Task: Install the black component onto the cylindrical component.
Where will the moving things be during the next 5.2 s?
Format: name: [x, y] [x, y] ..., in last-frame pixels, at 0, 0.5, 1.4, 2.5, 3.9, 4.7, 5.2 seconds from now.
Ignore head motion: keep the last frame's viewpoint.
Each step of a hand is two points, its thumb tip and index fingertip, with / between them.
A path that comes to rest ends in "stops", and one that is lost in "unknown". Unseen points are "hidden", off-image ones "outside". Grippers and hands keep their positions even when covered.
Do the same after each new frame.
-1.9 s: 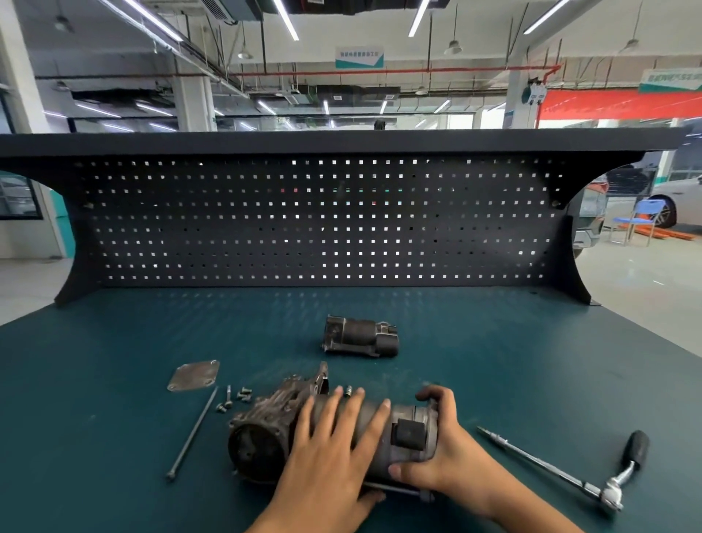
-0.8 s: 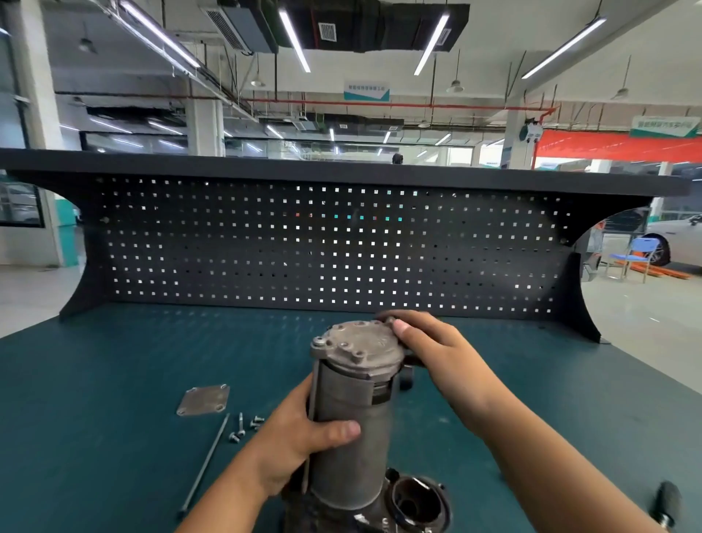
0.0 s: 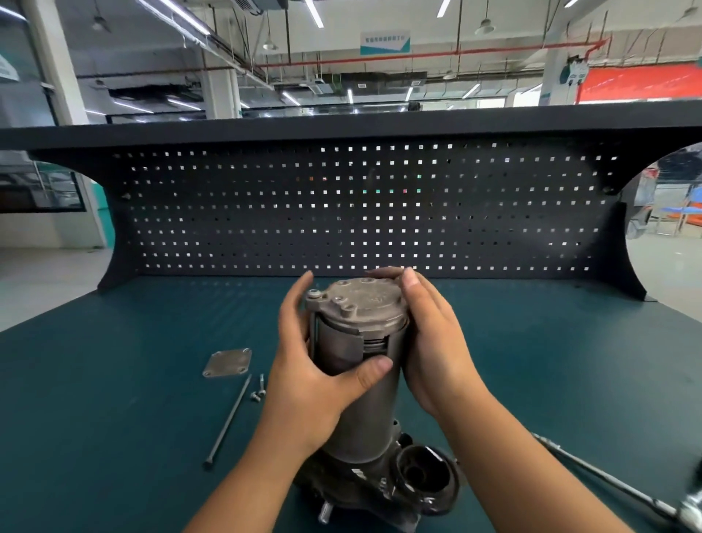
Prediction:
left hand: [396, 371]/[326, 271] [387, 364]/[336, 284] [391, 355]/[361, 290] [386, 343]/[355, 295] [371, 353]/[312, 282] [376, 324]/[358, 291] [374, 355]/[346, 304]
right hand: [392, 271]/[367, 276] [390, 279]/[360, 276] [384, 297]/[379, 295] [411, 299]/[379, 299] [415, 299]/[381, 288] [382, 317]/[358, 299] [385, 311]/[341, 302]

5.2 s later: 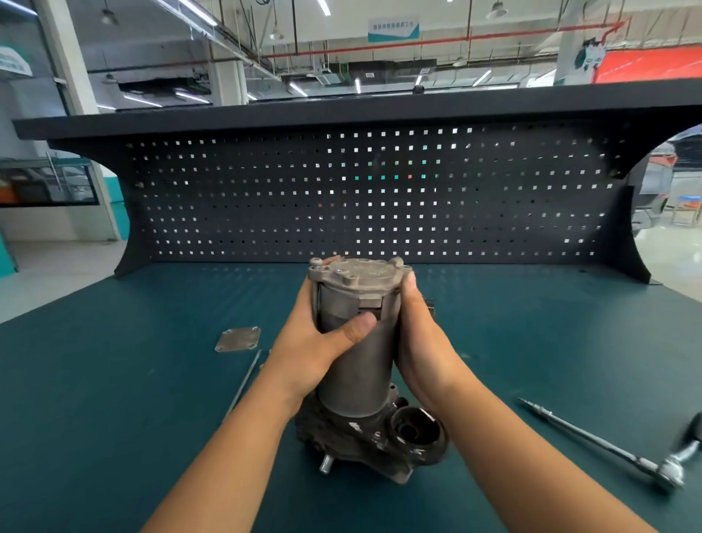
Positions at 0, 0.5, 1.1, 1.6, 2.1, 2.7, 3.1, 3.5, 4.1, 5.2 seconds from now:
gray cylindrical compressor assembly: [361, 371] [362, 375] [353, 382] [344, 382] [341, 382] [395, 382] [404, 423] [368, 426] [366, 399] [372, 419]
ratchet wrench with extension bar: [656, 469] [656, 469] [656, 469] [656, 469] [656, 469] [656, 469] [656, 469] [656, 469] [656, 469] [634, 405]
left hand: [379, 313]/[354, 269] [383, 325]/[345, 268] [337, 365]/[342, 302] [291, 413]/[290, 382] [370, 355]/[349, 295] [431, 408]/[359, 313] [453, 471]/[467, 358] [419, 474]/[481, 412] [452, 456]/[474, 421] [617, 511]/[633, 431]
right hand: [389, 271]/[349, 268] [413, 302]/[380, 302] [369, 409]/[380, 361] [326, 372]/[349, 312] [355, 358]/[363, 316] [381, 437]/[396, 323] [439, 483]/[484, 362] [488, 432]/[466, 397] [477, 386]/[449, 400] [693, 448]/[670, 471]

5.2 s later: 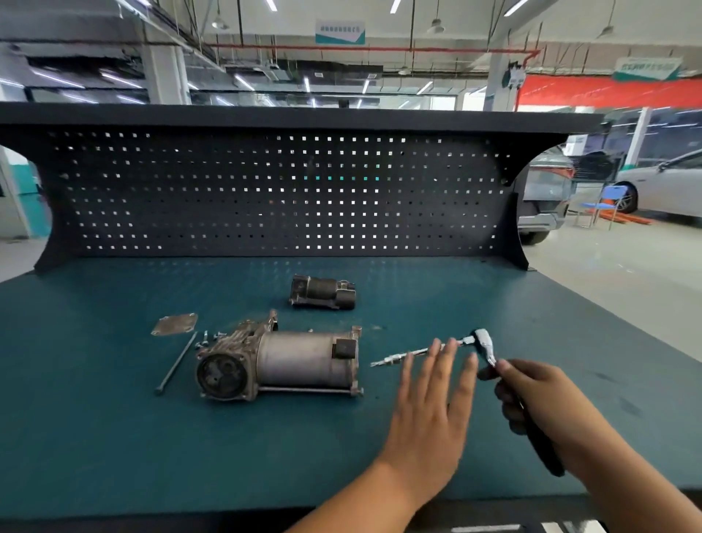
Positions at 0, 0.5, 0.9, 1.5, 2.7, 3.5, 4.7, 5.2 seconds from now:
ratchet wrench with extension bar: [485, 349] [490, 392] [462, 374] [468, 381] [458, 374] [469, 385] [462, 367] [461, 376]
left hand: [443, 404]/[457, 354] [479, 391]/[468, 377] [465, 384]/[447, 372] [472, 387]/[454, 384] [460, 378]/[438, 384] [461, 378]/[442, 384] [458, 382]/[444, 377] [459, 393]/[443, 381]
right hand: [494, 363]/[480, 379] [495, 388]/[486, 385] [466, 296]/[462, 332] [462, 307]/[449, 334] [441, 327]/[465, 346] [477, 311]/[462, 342] [455, 378]/[453, 378] [455, 371]/[454, 363]

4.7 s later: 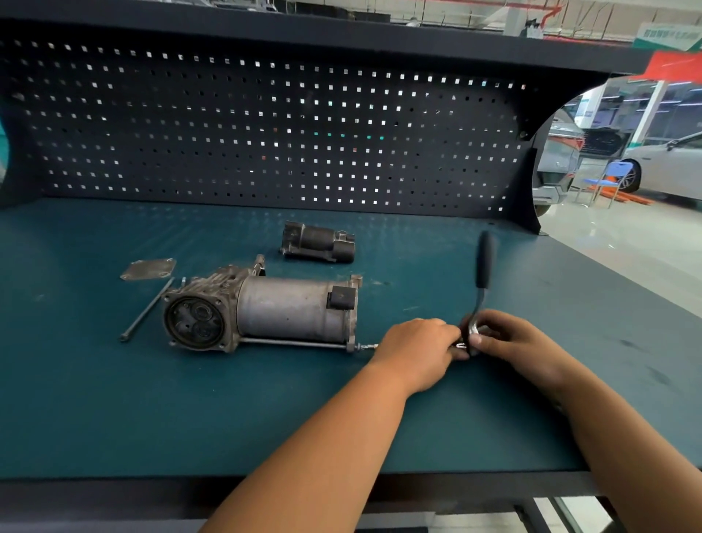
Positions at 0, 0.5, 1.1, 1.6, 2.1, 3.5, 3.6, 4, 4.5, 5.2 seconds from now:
ratchet wrench with extension bar: [473, 327] [471, 338] [478, 344] [472, 331] [465, 327] [475, 339] [476, 329] [478, 349] [473, 342] [473, 339]
left hand: [465, 345]/[449, 340] [466, 357]/[448, 343] [466, 352]/[441, 342] [463, 344]/[441, 333] [449, 331]/[436, 331] [446, 333]/[437, 335] [456, 337]/[441, 337] [450, 339]/[439, 337] [454, 350]/[441, 339] [448, 344]/[436, 340]
right hand: [463, 340]/[461, 340] [463, 333]/[462, 324] [469, 350]/[470, 340] [466, 347]/[458, 321] [462, 331]/[460, 334] [456, 349]/[459, 343] [456, 334]/[467, 358] [458, 365]/[456, 344] [456, 353]/[462, 352] [458, 356]/[463, 341]

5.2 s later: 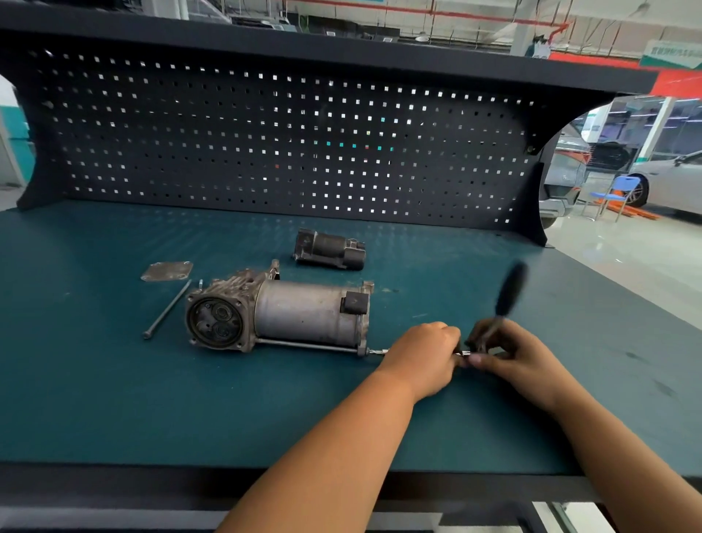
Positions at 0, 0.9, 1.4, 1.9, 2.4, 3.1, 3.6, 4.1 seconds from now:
ratchet wrench with extension bar: [480, 345] [482, 341] [483, 346] [481, 351] [481, 349] [482, 355] [494, 353] [558, 359]
left hand: [456, 350]/[445, 346] [459, 345]/[446, 339] [449, 342]/[448, 340] [474, 363]/[455, 349] [457, 336]/[446, 342] [475, 361]/[452, 355] [488, 354]/[462, 357] [461, 327]/[449, 329]
right hand: [466, 362]/[471, 347] [472, 365]/[463, 346] [468, 354]/[471, 362] [466, 331]/[483, 375] [463, 364]/[452, 335] [471, 323]/[473, 342] [481, 317]/[477, 342] [570, 333]/[568, 334]

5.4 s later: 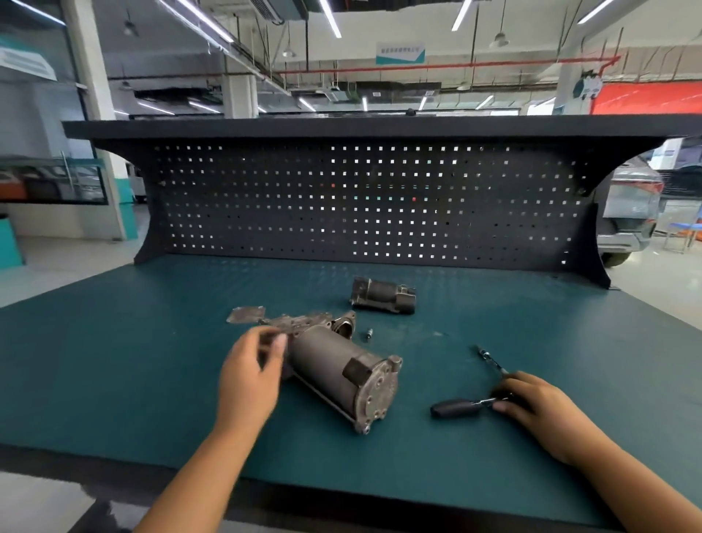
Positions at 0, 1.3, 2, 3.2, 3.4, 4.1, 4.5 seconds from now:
ratchet wrench with extension bar: [499, 398] [482, 367] stops
long steel bolt: hidden [447, 300] [450, 390] [390, 366] [380, 360] stops
left hand: [287, 335]/[284, 329] [373, 324]/[375, 334] [347, 340]/[364, 344] [387, 328]/[372, 349] [380, 327]/[363, 348] [317, 312]/[336, 318] [352, 331]/[355, 335]
right hand: [490, 401]/[489, 396] [448, 327]/[448, 331] [462, 390]/[464, 399] [398, 379]/[411, 375] [400, 376]/[413, 379] [398, 378]/[407, 378] [405, 388]/[410, 385]

